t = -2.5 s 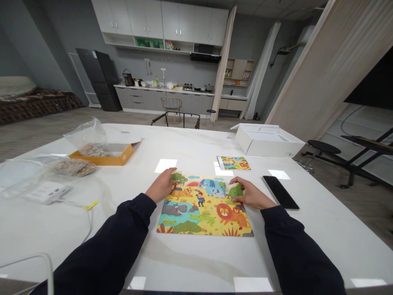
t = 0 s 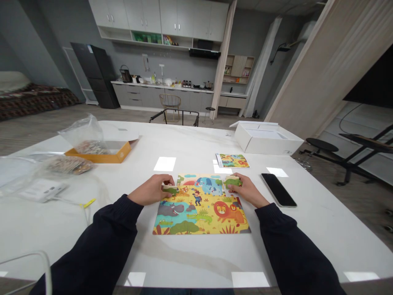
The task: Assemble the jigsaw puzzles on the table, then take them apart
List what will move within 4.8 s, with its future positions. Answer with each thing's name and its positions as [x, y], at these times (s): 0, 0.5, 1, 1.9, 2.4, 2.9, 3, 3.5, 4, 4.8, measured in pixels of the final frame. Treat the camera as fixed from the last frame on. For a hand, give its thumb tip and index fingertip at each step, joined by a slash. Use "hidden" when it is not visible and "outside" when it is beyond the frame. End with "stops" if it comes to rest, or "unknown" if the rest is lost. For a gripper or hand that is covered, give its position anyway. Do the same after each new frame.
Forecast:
left hand: [173, 195]/[171, 189] [172, 193]/[171, 186] [173, 188]/[170, 182] [200, 174]/[189, 175] [201, 179]/[192, 179] [211, 192]/[204, 182] [211, 191]/[206, 182] [184, 180]/[180, 176] [187, 181]/[184, 174] [202, 182]/[194, 172]
right hand: [226, 186]/[231, 181] [226, 187]/[230, 182] [226, 187]/[228, 182] [215, 175]/[211, 174] [206, 185]/[207, 182] [211, 180]/[201, 182] [214, 177]/[207, 175] [211, 186]/[214, 174] [213, 179]/[215, 178] [209, 180]/[211, 180]

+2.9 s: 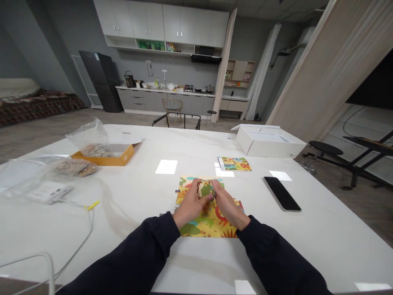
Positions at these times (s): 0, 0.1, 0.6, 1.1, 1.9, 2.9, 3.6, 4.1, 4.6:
colorful animal jigsaw puzzle: [204, 210] [205, 210] [203, 209] [202, 209] [206, 210] [200, 211] [197, 213] [202, 213] [203, 212]
left hand: [213, 195]/[206, 185] [214, 194]/[208, 184] [187, 182]/[182, 179] [189, 184]/[186, 177] [204, 184]/[197, 175] [183, 167]/[178, 165] [189, 172]/[184, 170] [188, 193]/[184, 187] [189, 196]/[190, 183]
right hand: [213, 183]/[204, 185] [216, 180]/[209, 178] [213, 189]/[216, 177] [215, 182]/[217, 181] [211, 183]/[213, 183] [202, 182]/[198, 172] [193, 169]/[193, 166] [219, 204]/[221, 188] [217, 193]/[219, 187]

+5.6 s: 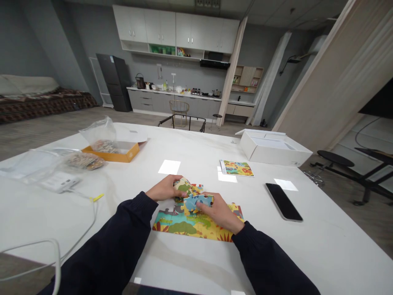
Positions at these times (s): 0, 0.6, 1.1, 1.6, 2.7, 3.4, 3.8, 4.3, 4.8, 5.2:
colorful animal jigsaw puzzle: [196, 215] [197, 214] [197, 213] [200, 212] [202, 214] [203, 216] [201, 219] [198, 211] [199, 203] [200, 201]
left hand: [188, 196]/[188, 188] [188, 189]/[188, 182] [189, 183]/[189, 177] [201, 194]/[200, 186] [210, 202]/[206, 191] [210, 196]/[207, 189] [195, 179]/[195, 176] [169, 205]/[173, 196] [177, 197]/[177, 188] [192, 190]/[193, 184]
right hand: [197, 201]/[198, 200] [194, 200]/[194, 201] [202, 192]/[202, 193] [216, 184]/[215, 183] [211, 186]/[210, 186] [213, 186]/[205, 187] [228, 204]/[228, 189] [232, 210]/[235, 200] [229, 194]/[234, 195] [221, 185]/[218, 184]

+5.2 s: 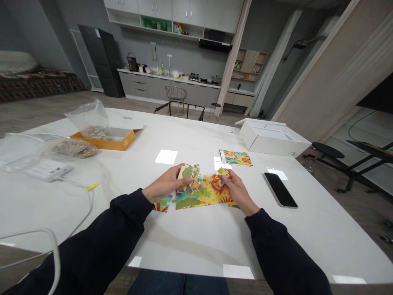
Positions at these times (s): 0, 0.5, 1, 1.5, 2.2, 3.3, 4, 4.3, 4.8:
colorful animal jigsaw puzzle: [200, 190] [198, 191] [199, 192] [197, 188] [200, 187] [198, 187] [197, 188] [199, 188] [199, 198]
left hand: [194, 179]/[193, 173] [174, 180]/[178, 175] [158, 212]/[168, 194] [195, 184]/[195, 169] [186, 176]/[188, 167] [189, 187]/[185, 172] [197, 190]/[195, 174] [191, 184]/[193, 172] [195, 215]/[198, 193]
right hand: [222, 174]/[219, 173] [222, 193]/[223, 178] [234, 197]/[242, 188] [205, 173]/[206, 171] [216, 175]/[216, 166] [211, 179]/[213, 170] [203, 179]/[204, 179] [219, 185]/[219, 173] [224, 197]/[225, 183]

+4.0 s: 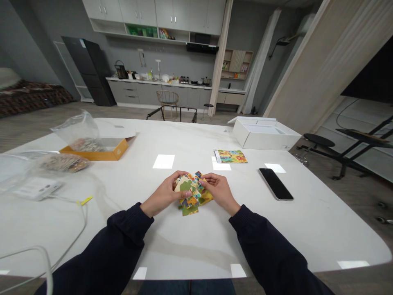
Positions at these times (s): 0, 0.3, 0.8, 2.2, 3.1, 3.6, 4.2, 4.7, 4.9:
colorful animal jigsaw puzzle: [192, 192] [195, 191] [196, 201] [198, 185] [194, 184] [189, 181] [192, 188] [193, 185] [194, 185]
left hand: [192, 194]/[190, 177] [186, 188]/[187, 176] [192, 219]/[195, 196] [201, 184]/[196, 172] [190, 186]/[190, 175] [194, 186]/[187, 168] [196, 198]/[193, 182] [194, 189]/[190, 177] [196, 188]/[192, 177]
right hand: [198, 181]/[199, 181] [214, 185]/[215, 174] [222, 198]/[222, 183] unknown

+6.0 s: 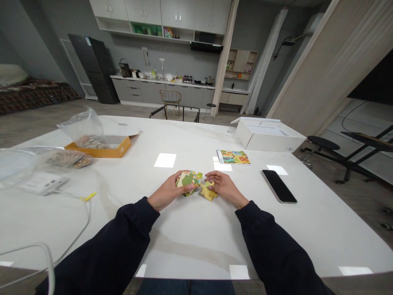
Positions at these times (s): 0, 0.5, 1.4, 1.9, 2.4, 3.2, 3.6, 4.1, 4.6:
colorful animal jigsaw puzzle: [194, 184] [195, 187] [113, 153] [116, 154] [135, 156] [167, 161] [162, 171] [171, 176] [172, 176]
orange cardboard puzzle box: [101, 147] [101, 147] [91, 140] [108, 148] [128, 157] [143, 172] [156, 176] [157, 178] [141, 170]
left hand: [196, 187]/[194, 175] [203, 200]/[197, 179] [108, 151]/[111, 147] [110, 152]/[114, 149] unknown
right hand: [206, 189]/[205, 177] [207, 174]/[196, 170] [123, 157]/[118, 153] unknown

